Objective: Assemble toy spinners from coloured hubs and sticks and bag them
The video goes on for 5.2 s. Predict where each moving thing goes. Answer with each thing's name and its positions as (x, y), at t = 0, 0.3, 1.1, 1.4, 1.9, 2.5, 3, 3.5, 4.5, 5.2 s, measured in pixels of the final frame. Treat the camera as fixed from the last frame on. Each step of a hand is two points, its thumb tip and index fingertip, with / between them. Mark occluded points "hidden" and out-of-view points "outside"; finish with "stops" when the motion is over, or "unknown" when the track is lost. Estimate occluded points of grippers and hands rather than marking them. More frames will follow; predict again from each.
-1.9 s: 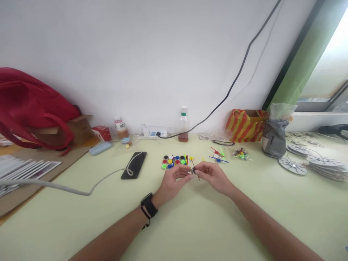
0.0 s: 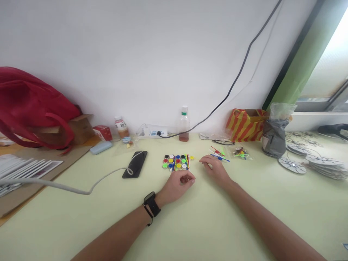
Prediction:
yellow spinner hub: (192, 157) (192, 157) (195, 176) (190, 181) (190, 174) (189, 170) (191, 174) (195, 176) (193, 170) (210, 155)
yellow spinner stick: (204, 166) (205, 166) (201, 176) (209, 184) (186, 169) (187, 173) (191, 174) (197, 172) (194, 174) (212, 155)
left hand: (195, 181)/(195, 183) (195, 182)/(195, 184) (195, 183)/(196, 175) (195, 185)/(193, 182) (197, 184)/(193, 173) (193, 174)/(191, 169) (194, 179)/(192, 175) (196, 180)/(196, 177) (193, 175)/(191, 170) (194, 178)/(195, 169)
right hand: (205, 163)/(200, 164) (205, 163)/(197, 162) (204, 181)/(207, 181) (201, 179)/(197, 170) (204, 166)/(205, 165) (198, 173)/(199, 173) (198, 171)/(198, 171) (199, 168)/(197, 167) (194, 171)/(193, 174) (210, 160)/(209, 162)

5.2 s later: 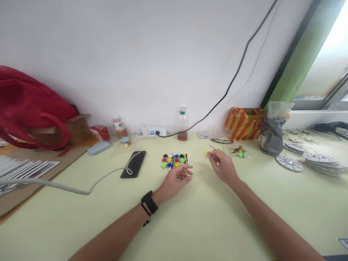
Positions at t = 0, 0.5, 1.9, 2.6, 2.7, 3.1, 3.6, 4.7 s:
yellow spinner hub: (208, 154) (207, 162) stops
yellow spinner stick: (210, 154) (205, 162) (208, 165) stops
clear plastic bag: hidden hidden (226, 143) (186, 148) (188, 142) (184, 146) (183, 138) (180, 136)
left hand: (193, 178)/(193, 169) (194, 179)/(194, 173) (202, 168)/(205, 166) (192, 143)/(189, 147) (188, 136)/(186, 141) (184, 141)/(185, 139) (177, 133)/(176, 131) (168, 123)/(169, 128)
right hand: (208, 159)/(207, 162) (210, 164)/(209, 165) (225, 145)/(221, 139) (194, 137)/(191, 129) (194, 138)/(193, 130) (193, 138)/(196, 140) (199, 126)/(208, 135) (196, 130)/(198, 133)

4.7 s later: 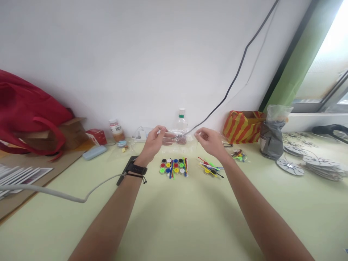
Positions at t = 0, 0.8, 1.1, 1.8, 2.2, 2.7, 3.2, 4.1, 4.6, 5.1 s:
clear plastic bag: (179, 141) (187, 144) (191, 148) (192, 151) (196, 145) (197, 146) (196, 144) (189, 142) (191, 144) (190, 145)
left hand: (167, 127)/(168, 132) (176, 131)/(187, 134) (171, 129)/(193, 139) (170, 128)/(192, 139) (181, 139)/(183, 138) (182, 139)/(183, 143) (183, 140)/(181, 133) (175, 129)/(181, 128) (175, 130)/(176, 131) (190, 147)/(183, 125)
right hand: (195, 134)/(197, 137) (205, 130)/(187, 140) (210, 134)/(181, 146) (214, 141)/(176, 145) (222, 131)/(190, 134) (218, 133)/(187, 138) (216, 123)/(191, 136) (217, 127)/(184, 131) (212, 127)/(181, 136) (199, 136)/(187, 137)

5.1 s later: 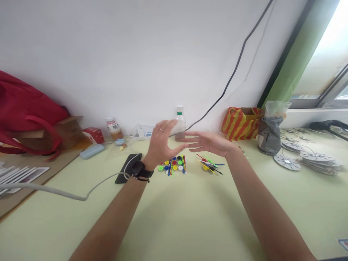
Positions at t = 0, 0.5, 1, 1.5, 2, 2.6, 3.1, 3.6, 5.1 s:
clear plastic bag: (188, 142) (187, 144) (183, 147) (183, 152) (182, 153) (183, 151) (183, 154) hidden (184, 152)
red spinner: (204, 159) (204, 159) (204, 159) (204, 159) (206, 151) (188, 146) hidden hidden (185, 154)
green spinner: (210, 162) (210, 162) (210, 162) (210, 162) (210, 162) (210, 162) (211, 161) (207, 138) (179, 157)
left hand: (188, 145)/(180, 122) (189, 157)/(190, 132) (184, 160)/(182, 137) (182, 161)/(184, 146) (180, 158)/(185, 146) (182, 156)/(190, 146) (183, 158)/(189, 151) unknown
right hand: (197, 133)/(185, 135) (191, 130)/(181, 142) (201, 155)/(205, 154) (203, 159)/(203, 160) (206, 148)/(203, 148) (192, 138)/(193, 139) (207, 157)/(205, 154) (209, 132)/(208, 132) (194, 136)/(195, 138)

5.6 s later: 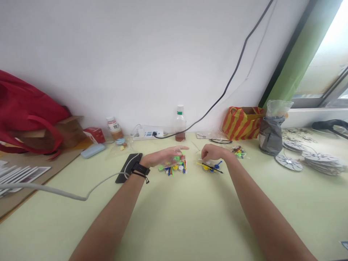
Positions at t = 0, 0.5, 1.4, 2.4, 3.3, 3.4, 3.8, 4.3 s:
black spinner: (212, 168) (212, 168) (212, 168) (212, 168) (210, 128) (208, 125) (199, 145) (195, 152)
yellow spinner hub: (205, 167) (205, 167) (205, 167) (205, 167) (216, 125) (215, 121) (200, 139) (199, 143)
yellow spinner stick: (207, 168) (207, 168) (207, 168) hidden (219, 122) (219, 118) (200, 137) (200, 140)
clear plastic bag: (183, 154) (182, 152) (183, 153) (196, 157) (190, 161) stops
green spinner: (177, 159) (175, 156) (179, 155) (194, 151) (191, 160) stops
white spinner: (207, 162) (207, 133) (175, 160) hidden hidden hidden hidden hidden
left hand: (183, 154)/(190, 151) (181, 152)/(189, 146) (182, 148)/(192, 144) (199, 165)/(199, 157) (198, 169)/(194, 163) (197, 169)/(193, 162) (198, 166)/(193, 160) (197, 164)/(193, 158)
right hand: (206, 161)/(203, 161) (211, 129)/(212, 129) (192, 138)/(190, 145) (206, 170)/(204, 167) (219, 122)/(221, 122) (219, 118)/(221, 118) (199, 136)/(201, 138) (201, 134)/(198, 134)

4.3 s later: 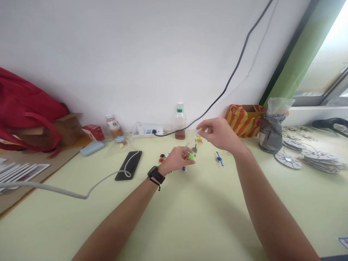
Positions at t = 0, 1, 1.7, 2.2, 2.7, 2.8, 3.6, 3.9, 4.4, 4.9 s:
yellow spinner hub: (198, 141) (196, 153) (188, 153) (190, 153) hidden hidden hidden hidden hidden hidden
yellow spinner stick: (200, 138) (196, 152) (188, 153) hidden hidden hidden hidden hidden hidden hidden
green spinner: (191, 156) (201, 155) (194, 155) hidden hidden hidden hidden hidden hidden hidden
blue spinner: (219, 159) (219, 159) (219, 159) (220, 159) (216, 145) (214, 132) (194, 155) (197, 154) (196, 151) (198, 157)
left hand: (196, 163)/(193, 156) (198, 161)/(196, 149) (200, 159)/(198, 149) (201, 158)/(197, 153) (198, 161)/(194, 157) (197, 161)/(194, 156) (198, 163)/(195, 159) (200, 161)/(197, 158) (202, 160)/(200, 156) (202, 159)/(200, 155)
right hand: (200, 132)/(197, 132) (195, 136)/(204, 144) (192, 134)/(197, 143) (219, 158)/(218, 157) (215, 141)/(213, 139) (217, 124)/(218, 123) (196, 143)/(202, 150) (194, 146)/(205, 155) (191, 145)/(201, 154) (189, 149)/(203, 157)

